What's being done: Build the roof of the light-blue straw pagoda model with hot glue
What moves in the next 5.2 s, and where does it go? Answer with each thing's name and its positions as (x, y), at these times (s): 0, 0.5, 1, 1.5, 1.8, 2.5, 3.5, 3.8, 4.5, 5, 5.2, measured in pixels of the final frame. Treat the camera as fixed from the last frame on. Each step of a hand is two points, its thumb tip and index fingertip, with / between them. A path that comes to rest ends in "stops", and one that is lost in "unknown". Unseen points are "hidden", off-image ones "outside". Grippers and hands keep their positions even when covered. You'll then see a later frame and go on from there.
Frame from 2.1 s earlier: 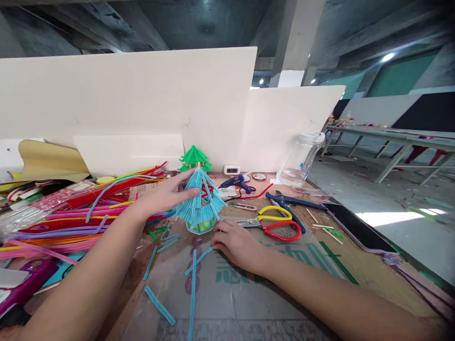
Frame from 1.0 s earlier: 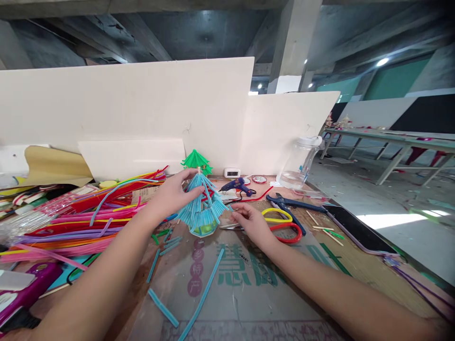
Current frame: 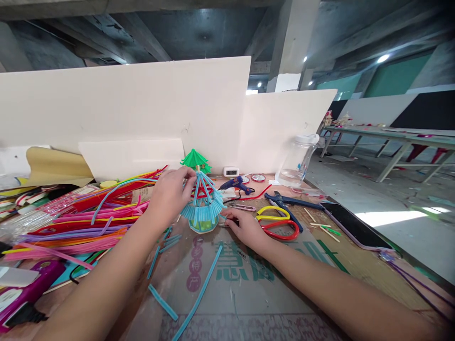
left hand: (194, 178)/(194, 178) (164, 158)/(167, 169) (177, 168)/(175, 174) (194, 183)/(194, 180) (196, 183)/(196, 183) (164, 152)/(164, 163) (180, 170)/(180, 170) (175, 168)/(178, 171) (196, 185)/(192, 182) (191, 177)/(189, 182) (173, 163)/(173, 174)

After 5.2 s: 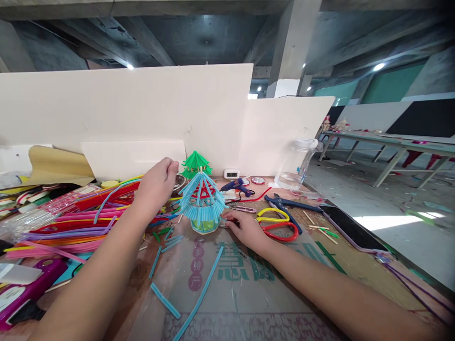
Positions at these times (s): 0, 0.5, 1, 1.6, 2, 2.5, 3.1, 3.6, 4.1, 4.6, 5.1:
short light-blue straw piece: hidden hidden hidden hidden hidden (227, 198) (222, 200) (215, 220) (207, 243) (201, 240) (223, 201)
left hand: (178, 164)/(177, 174) (188, 168)/(186, 172) (186, 168)/(181, 165) (182, 166)/(184, 165) (197, 178)/(200, 168) (196, 175)/(197, 175) (201, 175)/(202, 181) (203, 176)/(204, 180) (200, 177)/(201, 178) (191, 170)/(191, 172) (190, 186)/(189, 195)
right hand: (227, 222)/(221, 219) (227, 222)/(222, 219) (227, 223)/(222, 219) (227, 223)/(221, 219) (233, 213)/(228, 214) (235, 200)/(239, 207) (229, 204)/(234, 209) (208, 186)/(212, 193) (212, 199)/(215, 204) (211, 253)/(212, 249) (230, 215)/(232, 225)

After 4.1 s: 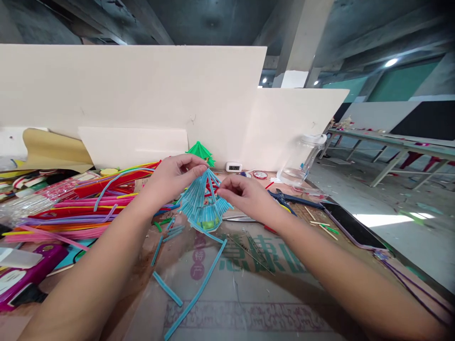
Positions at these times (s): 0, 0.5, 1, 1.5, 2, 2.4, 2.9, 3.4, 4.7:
light-blue straw pagoda model: (206, 201) (206, 199) (205, 200) (210, 195) (202, 196) (208, 198) (217, 204) (214, 204) (228, 202)
short light-blue straw piece: (212, 236) (203, 233) (228, 194) (233, 186) (233, 194) (241, 220) (260, 169) (227, 190) (254, 183)
left hand: (207, 168)/(206, 169) (197, 160)/(196, 162) (194, 177)/(192, 187) (198, 174)/(199, 177) (204, 179)/(202, 171) (210, 176)/(208, 171) (207, 164)/(207, 159) (209, 174)/(214, 174) (178, 144)/(178, 163)
right hand: (218, 192)/(220, 197) (213, 245)/(214, 241) (234, 208)/(236, 218) (236, 203)/(236, 213) (245, 206)/(245, 215) (265, 224)/(264, 231) (268, 185)/(272, 196) (242, 203)/(238, 209) (266, 195)/(255, 200)

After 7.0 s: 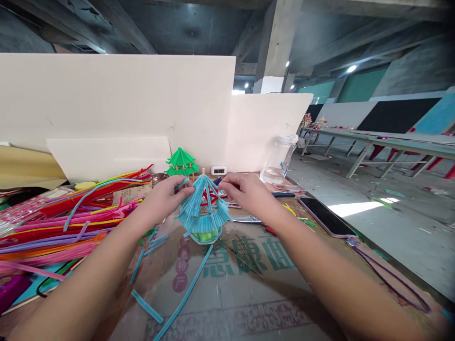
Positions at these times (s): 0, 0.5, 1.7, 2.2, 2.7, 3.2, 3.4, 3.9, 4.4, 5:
light-blue straw pagoda model: (204, 208) (201, 207) (204, 209) (204, 212) (202, 212) (202, 212) (202, 209) (201, 209) (195, 209) (193, 208)
short light-blue straw piece: (182, 184) (179, 182) (182, 184) (188, 188) (189, 188) (188, 186) (183, 184) (178, 182) (173, 180) (177, 179)
left hand: (195, 188)/(189, 194) (192, 187)/(188, 192) (195, 188)/(192, 191) (202, 192)/(194, 195) (202, 192)/(195, 196) (200, 191)/(195, 195) (197, 188)/(192, 192) (190, 185)/(188, 189) (184, 182)/(183, 187) (190, 180)/(191, 182)
right hand: (220, 184)/(221, 194) (220, 194)/(218, 196) (227, 186)/(230, 197) (213, 210)/(212, 207) (214, 210)/(212, 213) (216, 203)/(218, 206) (228, 185)/(234, 190) (228, 189)/(235, 197) (243, 182)/(246, 188) (230, 191)/(232, 181)

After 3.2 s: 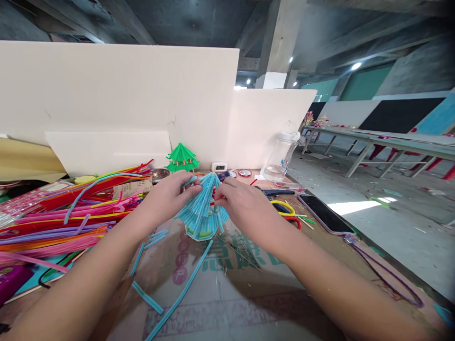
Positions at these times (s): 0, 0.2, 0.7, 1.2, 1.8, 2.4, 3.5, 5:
light-blue straw pagoda model: (203, 207) (203, 204) (202, 204) (196, 204) (194, 203) (185, 205) (180, 210) (181, 210)
dark blue hot glue gun: (223, 175) (223, 175) (223, 175) (223, 175) (219, 177) (221, 169) (195, 181) (204, 181)
short light-blue straw piece: (189, 181) (184, 179) (179, 177) (174, 175) (178, 173) (169, 171) (165, 168) (166, 170)
left hand: (201, 186)/(196, 189) (198, 183)/(193, 187) (191, 180)/(189, 184) (185, 176)/(184, 182) (191, 175)/(192, 177) (183, 171)/(187, 174) (180, 171)/(179, 176) (181, 173)/(180, 177)
right hand: (217, 198)/(219, 201) (230, 180)/(235, 186) (229, 184)/(236, 192) (244, 178)/(246, 184) (231, 187)/(233, 178) (229, 177)/(233, 172) (214, 198)/(213, 189) (211, 196)/(207, 182)

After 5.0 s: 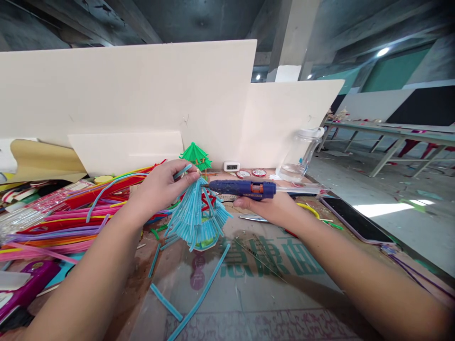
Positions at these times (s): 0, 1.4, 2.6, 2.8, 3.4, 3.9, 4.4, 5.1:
right hand: (231, 200)/(226, 184) (233, 203)/(234, 198) (237, 201)/(231, 187) (234, 200)/(232, 185) (232, 206)/(229, 190) (233, 211)/(233, 201) (246, 204)/(233, 203) (244, 206)/(236, 209)

